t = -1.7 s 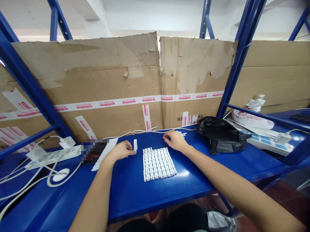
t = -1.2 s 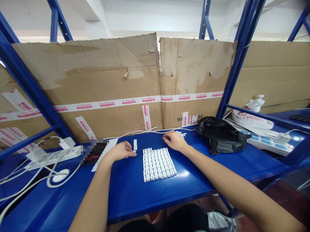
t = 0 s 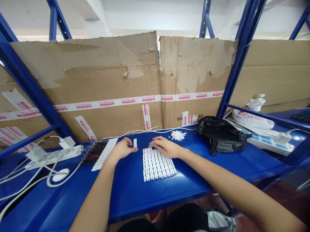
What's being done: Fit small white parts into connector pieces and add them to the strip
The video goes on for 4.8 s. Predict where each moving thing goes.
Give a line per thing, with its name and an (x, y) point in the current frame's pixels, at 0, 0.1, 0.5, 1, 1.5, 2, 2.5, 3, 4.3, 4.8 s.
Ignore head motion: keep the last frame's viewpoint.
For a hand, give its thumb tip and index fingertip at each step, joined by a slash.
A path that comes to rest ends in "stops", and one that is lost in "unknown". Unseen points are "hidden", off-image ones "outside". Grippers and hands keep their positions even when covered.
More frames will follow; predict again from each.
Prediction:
white connector piece: (150, 148) (150, 148) (162, 140) (155, 139) (154, 142) (155, 142) (157, 137) (152, 136) (155, 139) (147, 136)
left hand: (137, 148)/(131, 144) (137, 142)/(131, 143) (148, 137)/(146, 141) (155, 139)/(156, 137) (150, 137)/(150, 135) (147, 135)/(147, 134) (149, 136)/(149, 135) (153, 137)/(152, 134) (157, 142)/(156, 138) (149, 138)/(148, 135)
right hand: (157, 146)/(149, 147) (157, 147)/(150, 149) (163, 141)/(161, 139) (158, 139)/(156, 139) (163, 136)/(160, 135) (157, 142)/(156, 143) (157, 139)/(155, 136) (155, 138)/(154, 137) (158, 140)/(158, 144) (170, 133)/(172, 136)

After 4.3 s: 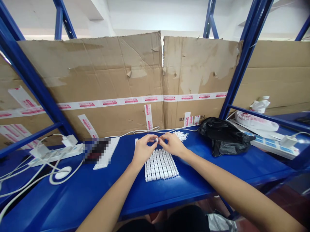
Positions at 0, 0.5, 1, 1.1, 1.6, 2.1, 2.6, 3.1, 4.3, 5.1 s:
white connector piece: (157, 139) (149, 136) (135, 153) (135, 153) (136, 153) (136, 152) hidden hidden hidden hidden
white connector piece: hidden hidden hidden hidden hidden (155, 146) (157, 138) (156, 138) (157, 141) (136, 152)
left hand: (159, 142)/(158, 138) (151, 138)/(150, 134) (138, 154)/(135, 150) (138, 154)/(133, 151) (137, 155)/(133, 152) (138, 140)/(133, 145) (150, 137)/(150, 137) (156, 139)/(156, 136) (158, 143)/(158, 136) (137, 152)/(136, 149)
right hand: (160, 140)/(160, 144) (172, 133)/(174, 136) (167, 137)/(168, 139) (166, 138)/(167, 140) (162, 142)/(157, 141) (160, 144)/(154, 144) (159, 140)/(156, 137) (158, 138)/(156, 135) (159, 142)/(158, 145) (170, 133)/(172, 136)

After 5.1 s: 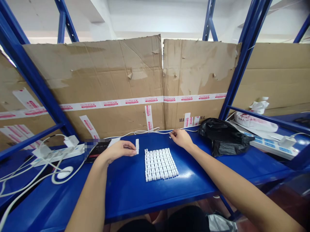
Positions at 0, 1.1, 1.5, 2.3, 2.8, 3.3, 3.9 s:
left hand: (138, 152)/(136, 150) (138, 158)/(134, 155) (140, 144)/(133, 148) (155, 142)/(155, 138) (158, 142)/(157, 140) (157, 143)/(155, 140) (156, 144)/(157, 140)
right hand: (171, 134)/(172, 137) (155, 148)/(147, 144) (157, 144)/(153, 143) (157, 140)/(155, 136) (160, 138)/(157, 138) (165, 136)/(164, 137) (162, 141)/(159, 139)

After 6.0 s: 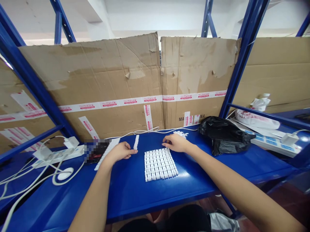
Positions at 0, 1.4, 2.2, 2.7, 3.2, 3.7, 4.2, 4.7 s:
white connector piece: hidden (155, 140) (157, 142) (154, 139) (155, 141) (155, 142) (148, 137) (134, 157)
left hand: (139, 151)/(131, 149) (156, 142)/(155, 139) (156, 142)/(155, 139) (156, 142)/(154, 136) (155, 143)/(157, 141) (153, 145)/(156, 144) (150, 140)/(149, 137) (136, 159)/(132, 157)
right hand: (164, 145)/(164, 144) (158, 142)/(155, 139) (161, 136)/(158, 137) (164, 135)/(163, 136) (157, 141)/(155, 142) (159, 143)/(156, 142) (175, 132)/(174, 132) (171, 134)/(171, 135)

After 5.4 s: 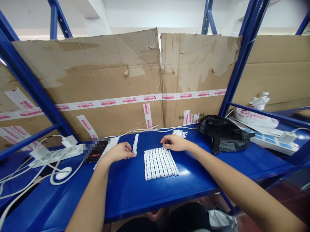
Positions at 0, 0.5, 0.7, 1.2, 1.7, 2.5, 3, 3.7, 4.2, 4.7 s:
white connector piece: (164, 146) (166, 142) (159, 138) (155, 139) (158, 143) (156, 141) (137, 138) (133, 157) stops
left hand: (137, 156)/(131, 151) (141, 141)/(135, 143) (149, 137)/(149, 136) (153, 139)/(154, 138) (156, 142)/(155, 140) (156, 143)/(156, 139) (141, 139)/(139, 136) (136, 156)/(129, 154) (137, 139)/(130, 146) (145, 137)/(143, 140)
right hand: (164, 146)/(161, 144) (165, 144)/(164, 141) (160, 141)/(157, 138) (158, 141)/(154, 139) (159, 138)/(156, 138) (159, 142)/(154, 137) (174, 130)/(175, 131) (165, 137)/(165, 136) (164, 141)/(162, 140) (159, 140)/(157, 138)

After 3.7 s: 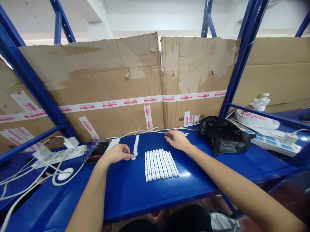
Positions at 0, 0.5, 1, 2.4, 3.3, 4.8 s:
white connector piece: hidden hidden (160, 139) (155, 140) (155, 142) (133, 162)
left hand: (137, 157)/(130, 155) (138, 140)/(131, 147) (146, 139)/(144, 141) (153, 140)/(153, 139) (158, 144)/(156, 141) (135, 160)/(133, 161)
right hand: (166, 138)/(165, 137) (164, 143)/(162, 141) (159, 141)/(158, 139) (161, 137)/(159, 136) (171, 133)/(170, 136) (169, 136)/(172, 139)

